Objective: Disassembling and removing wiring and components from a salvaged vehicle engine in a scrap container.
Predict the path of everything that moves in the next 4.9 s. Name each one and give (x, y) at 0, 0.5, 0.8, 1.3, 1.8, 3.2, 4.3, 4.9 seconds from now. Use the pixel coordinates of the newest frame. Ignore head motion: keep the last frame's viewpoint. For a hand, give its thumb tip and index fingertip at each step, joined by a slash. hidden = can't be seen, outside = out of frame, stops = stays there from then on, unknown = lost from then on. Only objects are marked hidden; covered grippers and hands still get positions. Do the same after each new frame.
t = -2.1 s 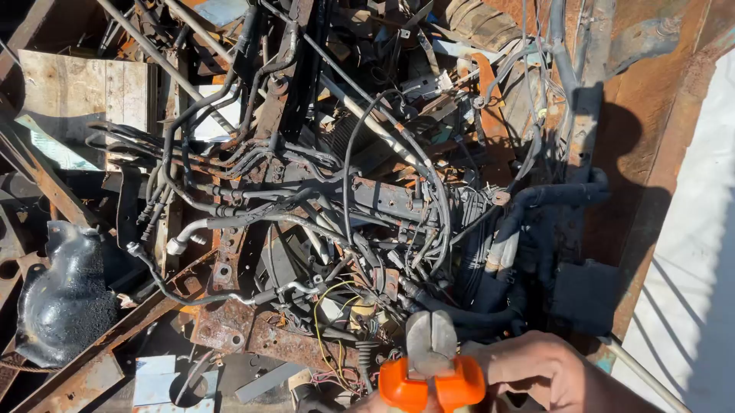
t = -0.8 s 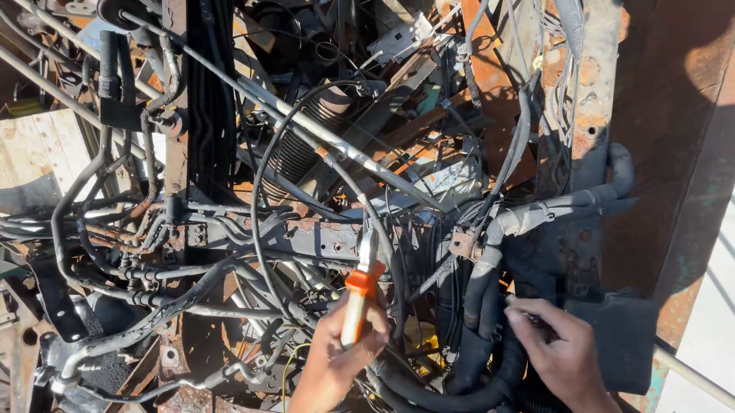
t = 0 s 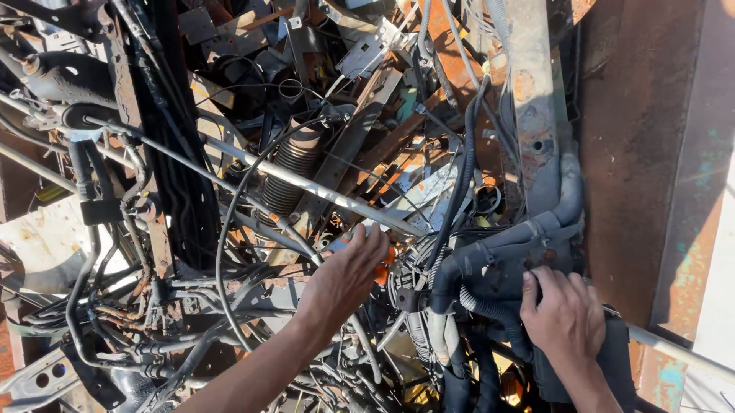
orange-handled cutting pliers: (385, 259) (360, 233) (382, 261) (376, 244) (381, 239) (339, 196) (369, 208) hidden
left hand: (340, 277)/(356, 252) (370, 260)/(375, 247) (360, 249)/(356, 236) (344, 238)/(368, 229) (348, 248)/(365, 239) (343, 227)/(343, 205) (359, 221)/(358, 201) (347, 225)/(367, 220)

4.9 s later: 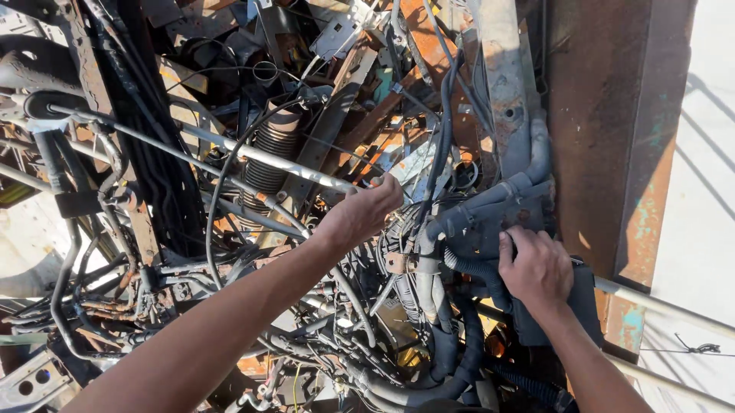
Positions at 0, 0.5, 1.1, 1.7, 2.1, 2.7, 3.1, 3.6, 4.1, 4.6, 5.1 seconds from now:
orange-handled cutting pliers: hidden hidden (394, 184) (335, 177) (403, 172) (318, 304) (305, 389) (355, 408) (388, 339) (396, 316) (408, 315)
chrome socket wrench: hidden hidden hidden hidden hidden (528, 239) (484, 316) (483, 344) (492, 344) stops
left hand: (347, 200)/(366, 194) (355, 197)/(380, 192) (372, 193)/(388, 194) (350, 199)/(340, 187) (407, 194)/(399, 184) (335, 310)/(329, 294) (322, 366)/(308, 364) outside/(345, 402) (384, 376)/(376, 347) (363, 352)/(379, 322) (370, 320)/(370, 310)
right hand: (504, 236)/(512, 238) (504, 239)/(512, 241) (502, 238)/(510, 242) (502, 234)/(509, 235) (503, 232)/(511, 230) (527, 239)/(531, 232) (455, 291)/(467, 300) (420, 335)/(413, 299) (421, 331)/(418, 309) (426, 329)/(419, 309) (421, 324)/(417, 311)

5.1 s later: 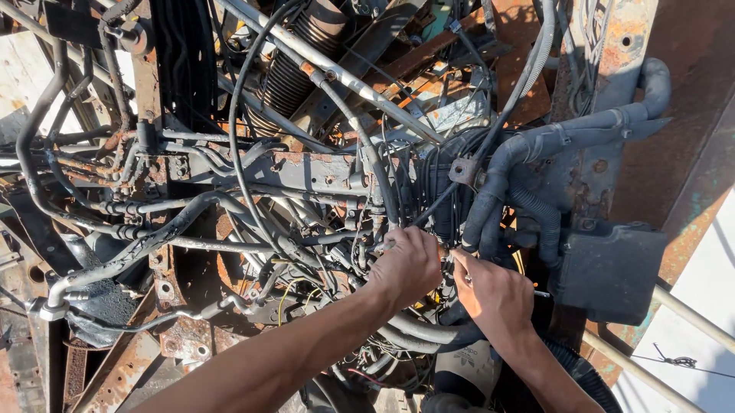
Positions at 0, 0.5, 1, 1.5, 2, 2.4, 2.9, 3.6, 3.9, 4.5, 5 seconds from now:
orange-handled cutting pliers: (442, 252) (415, 281) (336, 313) (374, 319) (418, 283) (403, 281) (403, 272) (400, 273) (405, 265) (327, 314) (317, 332)
chrome socket wrench: (541, 294) (537, 294) (468, 278) (511, 294) (618, 236) hidden hidden hidden hidden hidden (536, 265)
left hand: (398, 249)/(400, 238) (412, 306)/(402, 308) (338, 345)/(329, 324) (364, 365)/(370, 324) (404, 326)/(426, 307) (419, 284)/(416, 291) (412, 275)/(418, 281) (406, 285)/(406, 285) (399, 286)/(402, 280) (340, 347)/(338, 338) (327, 365)/(325, 353)
right hand: (457, 264)/(455, 249) (456, 265)/(455, 245) (456, 259)/(455, 241) (487, 281)/(495, 283) (604, 228)/(606, 237) (588, 216)/(593, 230) (586, 214)/(590, 227) (585, 214)/(589, 226) (586, 217)/(590, 229) (514, 259)/(505, 247) (447, 273)/(444, 265)

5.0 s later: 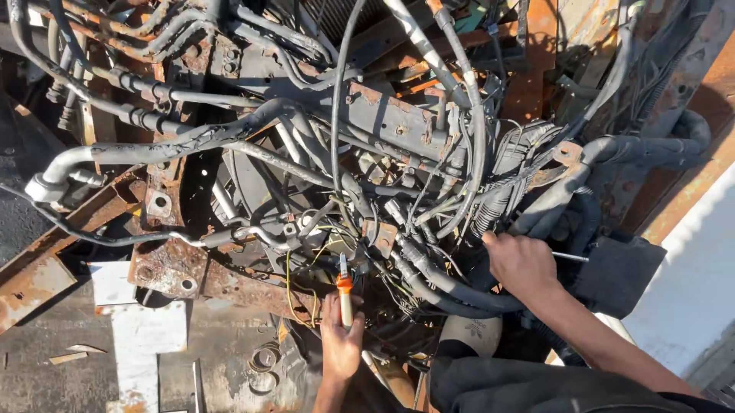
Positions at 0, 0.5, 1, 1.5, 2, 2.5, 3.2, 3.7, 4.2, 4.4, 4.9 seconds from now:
orange-handled cutting pliers: (345, 285) (347, 286) (375, 227) (379, 99) stops
chrome socket wrench: (566, 256) (562, 274) (612, 281) (646, 277) (644, 280) stops
left hand: (360, 317)/(357, 305) (361, 319)/(358, 305) (393, 251)/(378, 229) (405, 128)/(379, 117) (497, 155)/(505, 133) (512, 150)/(500, 138) (548, 101)/(528, 110) (540, 139)/(517, 129) (506, 134)/(505, 123) (509, 125)/(505, 123) (544, 90)/(547, 77)
right hand: (492, 248)/(489, 241) (494, 259)/(494, 243) (580, 264)/(575, 253) (634, 271)/(670, 253) (621, 263)/(645, 246) (642, 85)/(631, 76) (598, 116)/(596, 83) (587, 115)/(573, 98) (588, 117)/(572, 102) (587, 114)/(571, 99) (581, 113)/(577, 91)

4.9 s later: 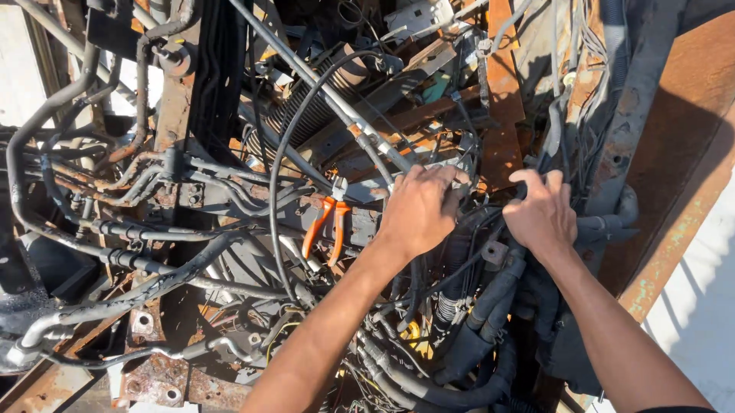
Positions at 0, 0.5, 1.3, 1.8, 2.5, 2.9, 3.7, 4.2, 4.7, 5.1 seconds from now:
left hand: (453, 206)/(457, 192) (346, 242)/(322, 228) (343, 226)/(319, 219) (346, 225)/(324, 217) (445, 259)/(449, 223) (430, 253)/(433, 227) (421, 252)/(423, 240) (419, 251)/(422, 239) (420, 256)/(423, 242) (420, 257)/(422, 243)
right hand: (512, 204)/(505, 182) (478, 221)/(465, 209) (459, 249)/(473, 238) (452, 242)/(461, 207) (446, 239)/(452, 220) (446, 240)/(462, 228) (441, 231)/(452, 225) (443, 222)/(457, 222) (437, 228)/(435, 232) (444, 232)/(441, 234)

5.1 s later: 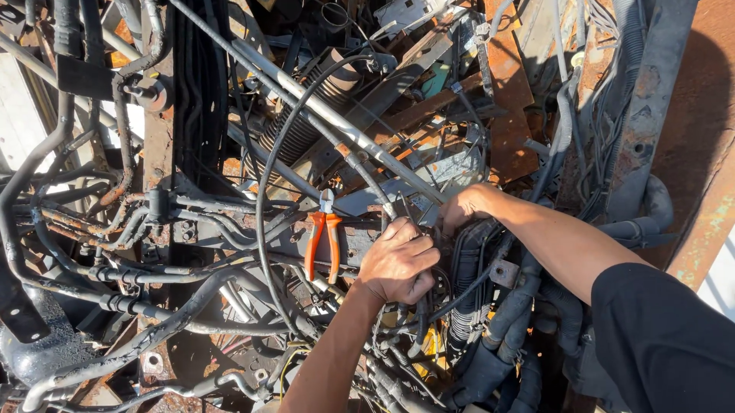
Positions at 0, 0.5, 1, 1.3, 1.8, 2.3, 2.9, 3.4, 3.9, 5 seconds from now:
chrome socket wrench: hidden hidden hidden hidden hidden (642, 366) (671, 319) hidden hidden hidden
right hand: (455, 236)/(453, 237) (452, 238)/(437, 239) (447, 239)/(446, 237) (446, 240)/(441, 243) (458, 205)/(445, 193) (643, 368)/(654, 342) (681, 328)/(662, 302) (444, 222)/(445, 227) (450, 237)/(445, 239) (450, 239)/(446, 245)

